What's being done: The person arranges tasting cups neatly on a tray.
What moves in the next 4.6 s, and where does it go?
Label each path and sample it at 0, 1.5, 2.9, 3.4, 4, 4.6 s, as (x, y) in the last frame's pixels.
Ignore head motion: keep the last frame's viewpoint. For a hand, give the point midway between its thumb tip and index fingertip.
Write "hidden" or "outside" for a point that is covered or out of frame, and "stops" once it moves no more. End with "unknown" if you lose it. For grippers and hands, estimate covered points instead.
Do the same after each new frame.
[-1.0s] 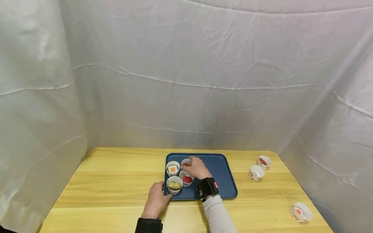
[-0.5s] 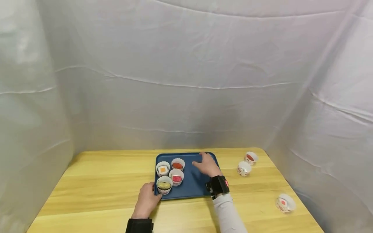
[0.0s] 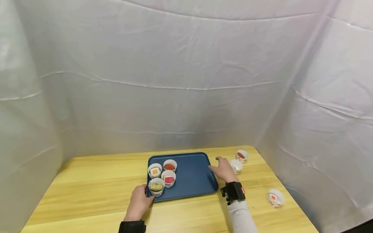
paper cup with pink-centered white sushi: (276, 198) (276, 198) (278, 199) (276, 199) (267, 194) (250, 185)
right hand: (211, 162) (258, 185) (271, 197) (269, 197) (260, 193) (245, 184)

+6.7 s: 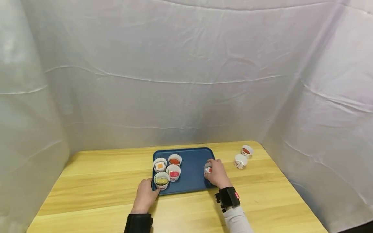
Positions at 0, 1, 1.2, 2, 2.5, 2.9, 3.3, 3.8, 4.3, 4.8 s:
paper cup with pink-centered white sushi: (209, 169) (193, 168) (193, 168) (195, 170) stops
right hand: (204, 168) (189, 168) (189, 168) (199, 170) (208, 172) (220, 172) (228, 171) (236, 167) (236, 163) (237, 161)

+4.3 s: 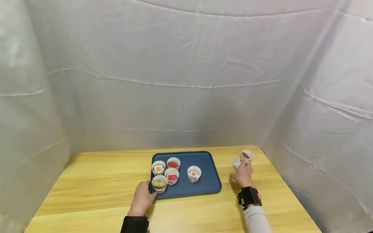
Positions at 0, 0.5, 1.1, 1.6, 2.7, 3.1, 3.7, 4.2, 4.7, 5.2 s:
paper cup with white food: (238, 164) (239, 164) (236, 164) (233, 163) (212, 158) (204, 158) (191, 156) (186, 160) (185, 164) (186, 165)
right hand: (235, 167) (236, 165) (234, 163) (232, 163) (210, 158) (201, 157) (188, 156) (182, 160) (182, 164) (183, 165)

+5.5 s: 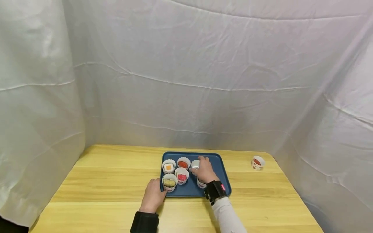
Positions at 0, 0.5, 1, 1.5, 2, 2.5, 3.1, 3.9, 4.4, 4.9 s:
right hand: (193, 163) (206, 161) (222, 166) (236, 173) (244, 175) (252, 173) (252, 167) (257, 161) stops

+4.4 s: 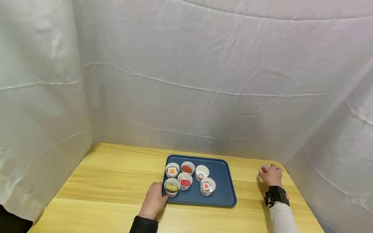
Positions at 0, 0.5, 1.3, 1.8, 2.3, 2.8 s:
paper cup with red-topped sushi: (266, 170) (266, 170) (257, 170) (248, 168) (234, 168) (221, 171)
right hand: (265, 169) (263, 169) (254, 170) (243, 168) (230, 167) (216, 170)

